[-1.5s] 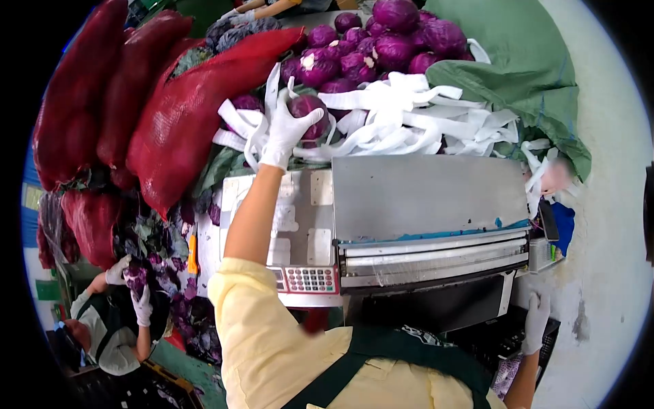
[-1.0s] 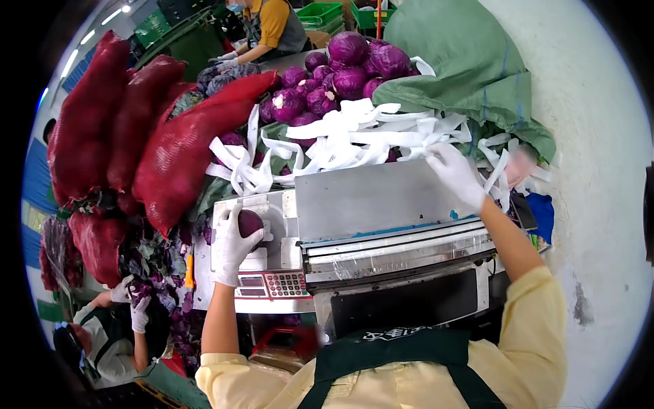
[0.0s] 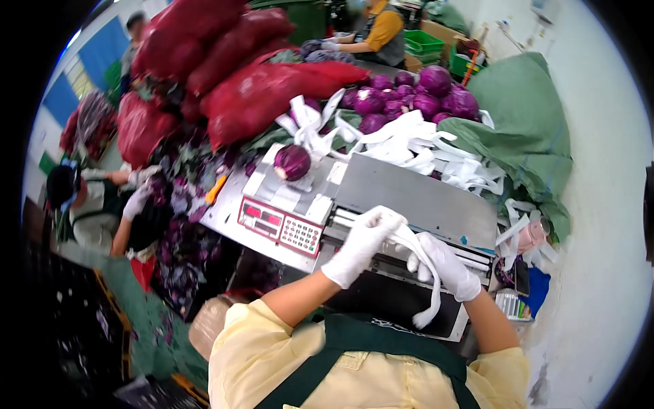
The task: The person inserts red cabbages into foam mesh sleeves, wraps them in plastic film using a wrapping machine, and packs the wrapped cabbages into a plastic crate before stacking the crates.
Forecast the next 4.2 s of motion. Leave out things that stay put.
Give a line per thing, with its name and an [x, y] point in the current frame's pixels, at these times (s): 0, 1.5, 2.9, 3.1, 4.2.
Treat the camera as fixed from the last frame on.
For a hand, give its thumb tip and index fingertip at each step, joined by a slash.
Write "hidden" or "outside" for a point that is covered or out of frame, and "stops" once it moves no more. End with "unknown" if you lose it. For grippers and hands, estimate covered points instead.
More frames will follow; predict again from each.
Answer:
small red cabbage: [292, 163] [295, 159] [449, 214] [435, 202] [439, 212]
white foam mesh sleeve: [419, 256] [303, 148] [443, 223] [432, 206] [439, 212]
left hand: [404, 223]/[406, 224] [280, 162]/[277, 163] [444, 183]/[450, 192] [434, 174]/[440, 182] [388, 235]/[402, 235]
right hand: [421, 242]/[410, 252] [312, 136]/[308, 141] [464, 194]/[456, 195] [452, 181]/[445, 182] [468, 262]/[467, 258]

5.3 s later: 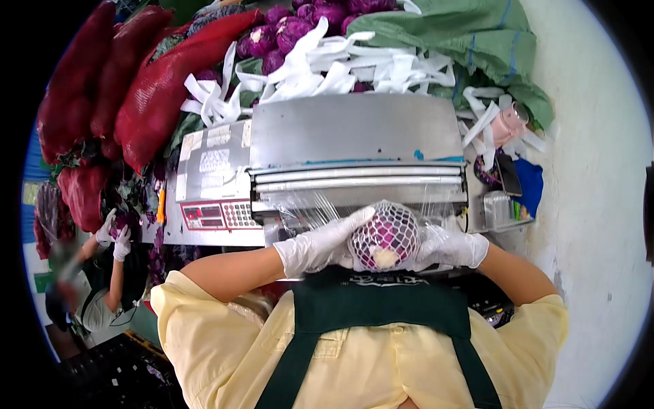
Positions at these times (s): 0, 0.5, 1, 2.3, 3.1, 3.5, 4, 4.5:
small red cabbage: [384, 237] [382, 250] [384, 281] [440, 380] [470, 393] outside outside outside
white foam mesh sleeve: [384, 235] [382, 248] [384, 280] [440, 380] [470, 393] outside outside outside
piece of clear plastic film: [380, 217] [380, 249] [383, 284] [445, 382] [471, 395] outside outside outside
black crate of wrapped cabbages: [490, 307] [490, 307] [490, 307] [490, 307] [465, 383] outside outside outside
left hand: [373, 211]/[382, 225] [331, 267]/[331, 260] [346, 278]/[351, 283] [466, 323]/[471, 316] [491, 314]/[489, 308] [496, 333]/[489, 334] outside outside
right hand: [411, 259]/[392, 244] [425, 263]/[417, 260] [409, 275]/[407, 277] [469, 382]/[467, 375] [462, 404]/[459, 402] outside outside outside

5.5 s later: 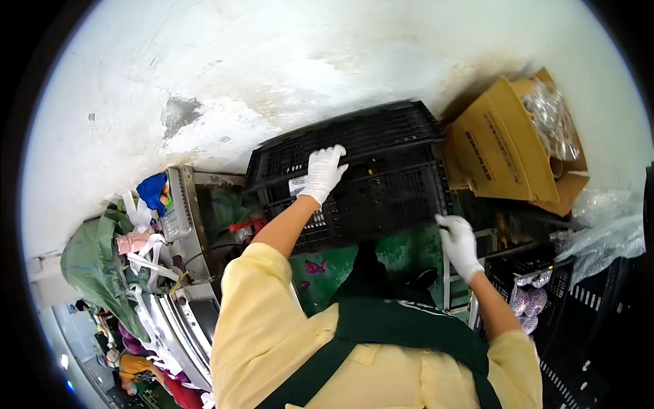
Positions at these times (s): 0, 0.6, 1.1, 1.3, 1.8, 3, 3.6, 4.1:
black folding plastic crate: [349, 179] [331, 169] [344, 184] [345, 188] [335, 204] [206, 363] hidden hidden
white foam mesh sleeve: hidden hidden hidden hidden hidden hidden [168, 361] [174, 381]
left hand: [349, 161]/[341, 147] [344, 208]/[340, 203] [355, 228]/[336, 224] [354, 221]/[335, 223] [262, 224]/[260, 202] [177, 377]/[178, 376] [181, 366]/[179, 366] [173, 390]/[174, 386]
right hand: [433, 224]/[430, 211] [361, 240]/[365, 227] [379, 222]/[380, 214] [378, 216]/[381, 209] [455, 165]/[437, 152] [174, 335]/[169, 337] [161, 359]/[162, 358] [161, 382]/[162, 382]

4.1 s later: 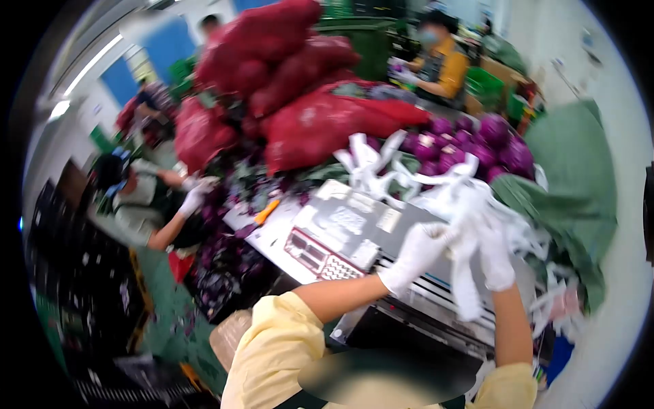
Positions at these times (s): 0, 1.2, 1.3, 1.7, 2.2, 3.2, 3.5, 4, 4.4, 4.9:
large red cabbage: [453, 161] [453, 161] [453, 161] [456, 166] [437, 108] [400, 108] [404, 234] [401, 351] outside [478, 279]
white foam mesh sleeve: [463, 256] [413, 175] [429, 152] [457, 162] [437, 109] [394, 108] [406, 221] [413, 344] [428, 399] [477, 278]
left hand: [454, 231]/[455, 234] [401, 153]/[401, 158] [413, 140]/[412, 147] [440, 156]/[439, 168] [401, 94]/[425, 97] [378, 100]/[407, 100] [382, 206]/[407, 215] [401, 314]/[414, 321] [423, 351]/[439, 369] [458, 224]/[482, 239]
right hand: [477, 218]/[472, 208] [437, 171]/[433, 175] [454, 142]/[452, 150] [470, 156]/[461, 158] [462, 89]/[462, 98] [439, 90]/[437, 83] [455, 205]/[442, 211] [464, 337]/[437, 332] [459, 384]/[434, 373] [528, 258]/[505, 245]

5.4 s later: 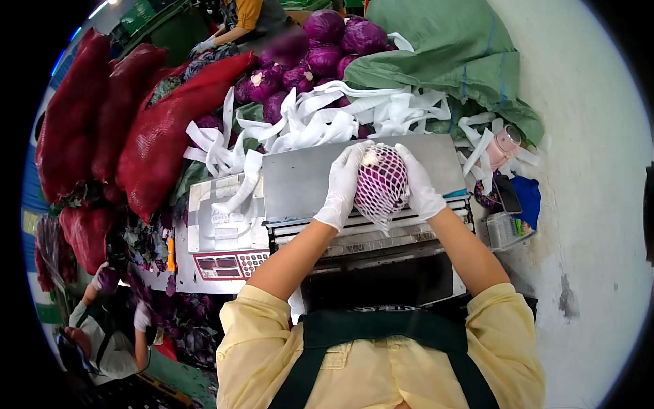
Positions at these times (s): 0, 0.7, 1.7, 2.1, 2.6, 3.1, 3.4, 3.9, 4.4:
large red cabbage: [381, 181] [375, 175] [397, 269] [397, 293] [407, 314] [399, 317] [383, 374] [456, 350] [497, 304]
white foam mesh sleeve: [381, 186] [375, 176] [397, 269] [397, 293] [407, 314] [399, 317] [383, 372] [456, 350] [497, 304]
piece of clear plastic film: hidden [389, 235] [383, 257] [390, 282] [403, 316] [399, 319] [381, 377] [461, 354] [497, 305]
left hand: [357, 143]/[369, 144] [327, 236]/[346, 229] [380, 251]/[391, 264] [361, 314]/[360, 297] [333, 318]/[341, 325] [387, 318]/[398, 311] [366, 320]/[393, 319] [459, 367]/[462, 339] [418, 319]/[419, 310]
right hand: [396, 145]/[380, 151] [439, 218]/[439, 216] [429, 284]/[402, 268] [432, 287]/[416, 290] [460, 290]/[453, 305] [402, 314]/[405, 304] [376, 347]/[350, 351] [493, 348]/[484, 333] [512, 324]/[502, 316]

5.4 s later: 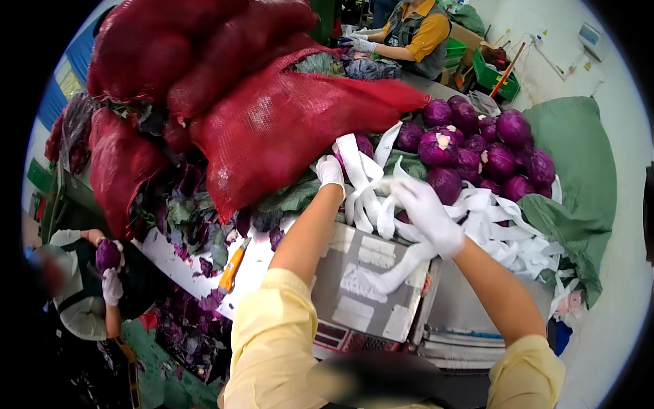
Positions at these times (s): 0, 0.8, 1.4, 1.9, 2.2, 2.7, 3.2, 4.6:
red cabbage with pale stem: [353, 151] [421, 123] [531, 316] [529, 309] [524, 348] stops
white foam mesh sleeve: [402, 268] [402, 268] [402, 268] [383, 232] [434, 270] [523, 395] [510, 399] [507, 408]
left hand: [329, 153]/[329, 153] [411, 105]/[380, 91] [525, 325]/[501, 289] [416, 283]/[406, 269] [475, 306]/[458, 287] outside outside/[519, 394] outside
right hand: [389, 173]/[381, 174] [436, 136]/[458, 98] [551, 312]/[540, 281] [546, 311]/[547, 284] [556, 331]/[569, 303] [551, 407]/[539, 398] outside [547, 387]/[541, 392]

